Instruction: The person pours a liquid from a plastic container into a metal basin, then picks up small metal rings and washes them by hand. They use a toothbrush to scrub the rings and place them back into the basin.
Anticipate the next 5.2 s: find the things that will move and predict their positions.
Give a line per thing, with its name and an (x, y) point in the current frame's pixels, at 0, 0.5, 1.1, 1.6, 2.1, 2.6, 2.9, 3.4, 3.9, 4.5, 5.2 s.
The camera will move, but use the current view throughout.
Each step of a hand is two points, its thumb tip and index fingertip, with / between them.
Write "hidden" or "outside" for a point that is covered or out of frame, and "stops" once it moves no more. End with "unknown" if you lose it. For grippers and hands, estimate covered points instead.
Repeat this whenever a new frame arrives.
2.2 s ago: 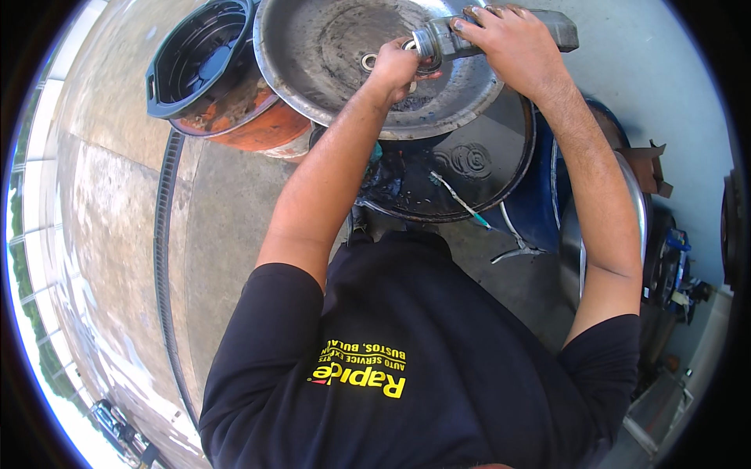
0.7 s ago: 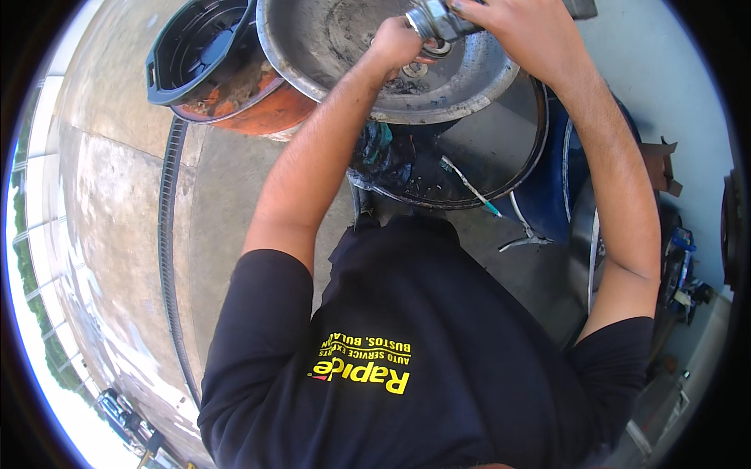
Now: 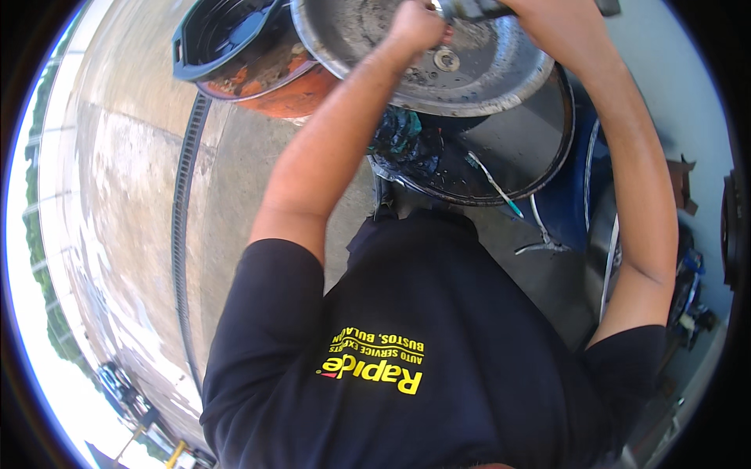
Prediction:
grey plastic bottle: (522, 5) (485, 15) (351, 20) outside outside outside outside hidden (692, 149) (656, 137) (656, 137)
large tapered roller bearing: hidden hidden hidden (456, 49) (462, 44) (468, 39) (451, 32) (440, 38) (413, 55) (435, 48) (447, 41)
left hand: (444, 16)/(447, 19) (464, 33)/(472, 33) (477, 39)/(483, 37) (446, 24)/(457, 23) (463, 30)/(462, 13) (465, 19)/(466, 14) (463, 25)/(465, 19) (462, 32)/(456, 23) (421, 30)/(414, 26) (441, 28)/(432, 24) (448, 47)/(447, 33)
right hand: outside (545, 27)/(503, 4) (540, 17)/outside (523, 3)/outside (534, 2)/outside outside outside (677, 125)/(683, 94) (665, 123)/(680, 138) (660, 152)/(666, 155) (612, 107)/(616, 108)

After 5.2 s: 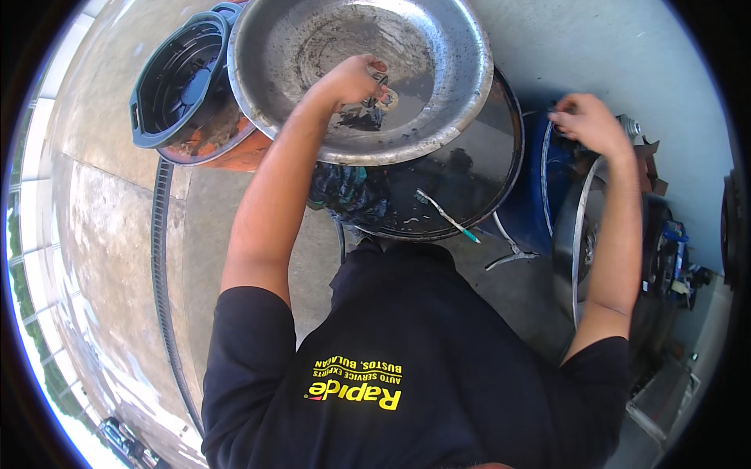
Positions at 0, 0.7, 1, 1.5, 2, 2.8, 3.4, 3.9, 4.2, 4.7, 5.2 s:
large tapered roller bearing: (378, 82) (344, 111) (347, 93) (383, 83) (392, 106) (374, 83) (386, 77) (379, 88) (380, 89) (372, 86) (374, 73)
left hand: (379, 88)/(378, 73) (350, 94)/(352, 88) (333, 80)/(341, 80) (346, 77)/(347, 72) (343, 92)/(336, 86) (365, 76)/(358, 74) (391, 94)/(375, 75) (384, 103)/(373, 85) (358, 94)/(377, 95) (341, 59)/(385, 73) (348, 59)/(364, 54)
right hand: (554, 113)/(560, 112) (373, 117)/(372, 112) (369, 84)/(365, 82) (387, 80)/(392, 75) (392, 99)/(397, 100) (378, 74)/(374, 64) (394, 74)/(396, 55) (396, 69)/(379, 67) (370, 110)/(373, 67) (367, 86)/(370, 50) (368, 68)/(371, 55)

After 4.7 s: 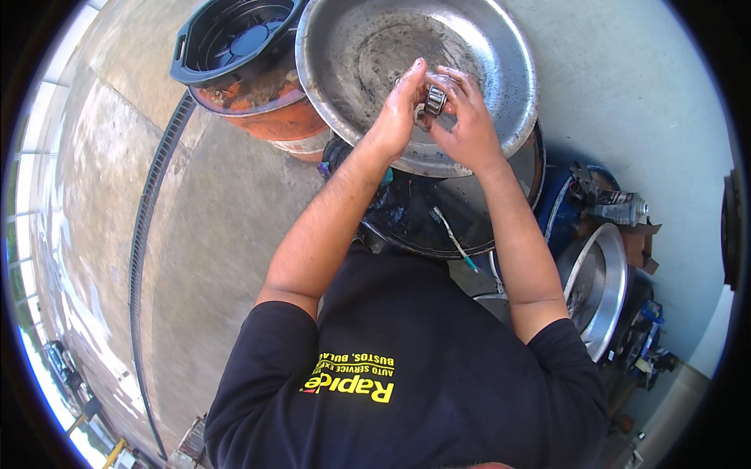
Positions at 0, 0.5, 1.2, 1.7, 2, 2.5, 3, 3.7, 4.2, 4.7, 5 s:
large tapered roller bearing: (435, 98) (437, 87) (441, 81) (449, 84) (445, 77) (432, 82) (452, 123) (447, 122) (441, 109) (444, 87) (450, 120)
left hand: (419, 64)/(451, 91) (421, 66)/(431, 65) (396, 42)/(451, 75) (378, 34)/(453, 64) (375, 32)/(452, 67) (435, 71)/(442, 87) (446, 129)/(441, 119) (430, 134)/(432, 126) (430, 126)/(432, 118) (447, 98)/(440, 85) (450, 120)/(441, 115)
right hand: (430, 97)/(443, 65) (435, 80)/(437, 69) (465, 72)/(441, 78) (462, 81)/(460, 72) (457, 85)/(466, 64) (486, 102)/(484, 84) (513, 163)/(520, 145) (517, 195)/(523, 180) (512, 199)/(517, 185) stops

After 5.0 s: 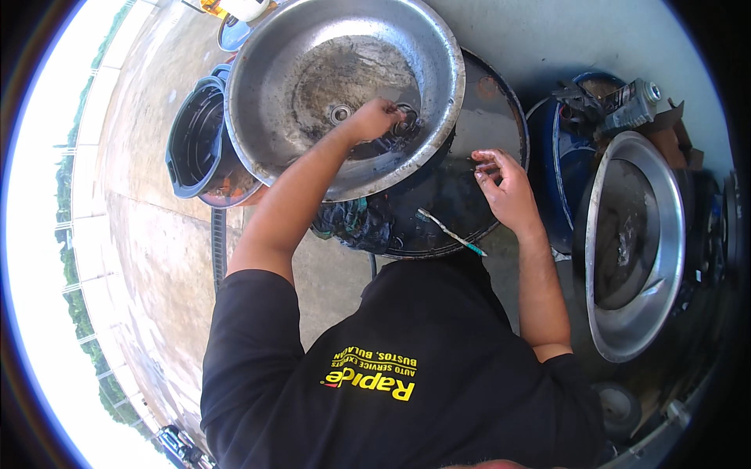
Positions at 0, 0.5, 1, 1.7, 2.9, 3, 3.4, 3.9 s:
large tapered roller bearing: (404, 118) (382, 93) (375, 101) (350, 126) (389, 100) (381, 96) (348, 72) (341, 65)
left hand: (401, 120)/(395, 118) (365, 85)/(376, 89) (355, 108)/(358, 90) (292, 107)/(344, 90) (340, 176)/(320, 150) (311, 194)/(296, 176) (271, 264)/(265, 257) (279, 266)/(278, 262)
right hand: (479, 175)/(476, 157) (472, 159)/(471, 140) (374, 112)/(375, 78) (355, 136)/(349, 97) (383, 101)/(382, 87) (377, 92)/(376, 78) (347, 69)/(355, 57) (345, 69)/(349, 68)

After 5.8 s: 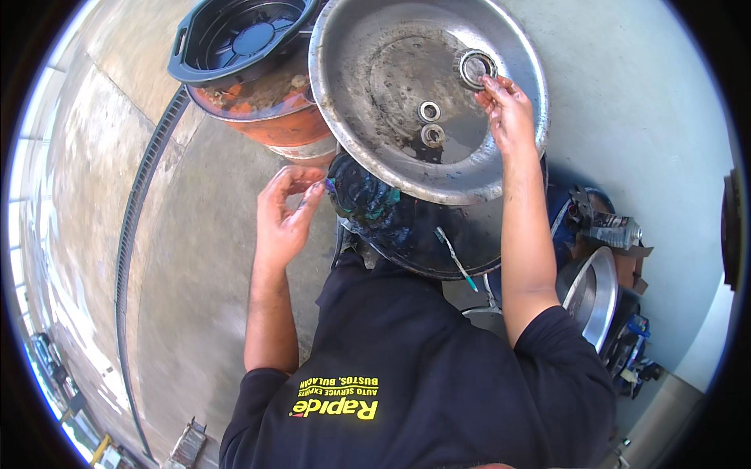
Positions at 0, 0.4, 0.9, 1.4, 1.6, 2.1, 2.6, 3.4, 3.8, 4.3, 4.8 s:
large tapered roller bearing: (476, 69) (485, 119) (506, 141) (508, 163) (500, 165) (500, 174) (495, 168) (483, 161) (473, 162) (477, 159) (480, 162)
left hand: (319, 187)/(315, 176) (456, 148)/(449, 108) (479, 170)/(469, 125) (483, 190)/(489, 153) (495, 200)/(485, 163) (488, 200)/(491, 168) (488, 188)/(485, 169) (476, 155)/(474, 166) (473, 165)/(474, 161) (470, 185)/(476, 151) (468, 190)/(473, 163)
right hand: (486, 79)/(489, 76) (494, 141)/(513, 128) (522, 164)/(535, 138) (526, 168)/(523, 131) (517, 173)/(515, 135) (511, 176)/(515, 143) (506, 173)/(509, 139) (496, 169)/(503, 138) (486, 164)/(489, 137) (464, 194)/(487, 122) (482, 188)/(478, 126)

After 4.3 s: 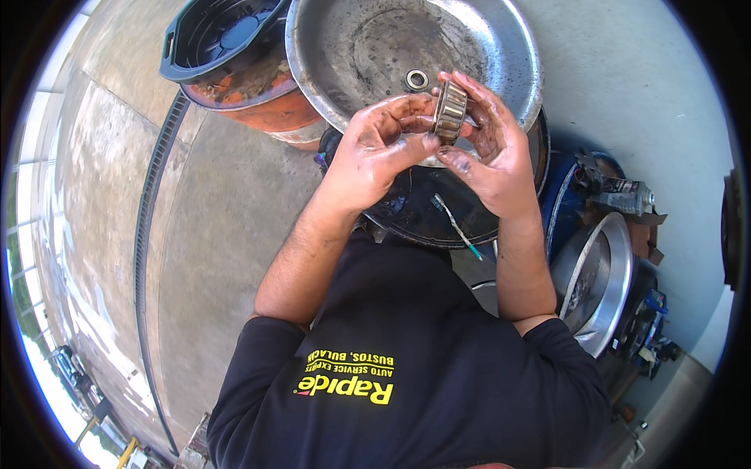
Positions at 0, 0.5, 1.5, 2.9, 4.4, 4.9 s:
large tapered roller bearing: (449, 113) (457, 117) (453, 121) (451, 119) (464, 100) (452, 101)
left hand: (442, 139)/(448, 106) (444, 146)/(449, 119) (462, 190)/(451, 120) (458, 199)/(447, 116) (356, 128)/(360, 121) (385, 134)/(383, 126)
right hand: (441, 152)/(458, 75) (460, 143)/(453, 84) (472, 109)/(452, 84) (457, 135)/(485, 70) (462, 110)/(470, 91) (448, 115)/(454, 90)

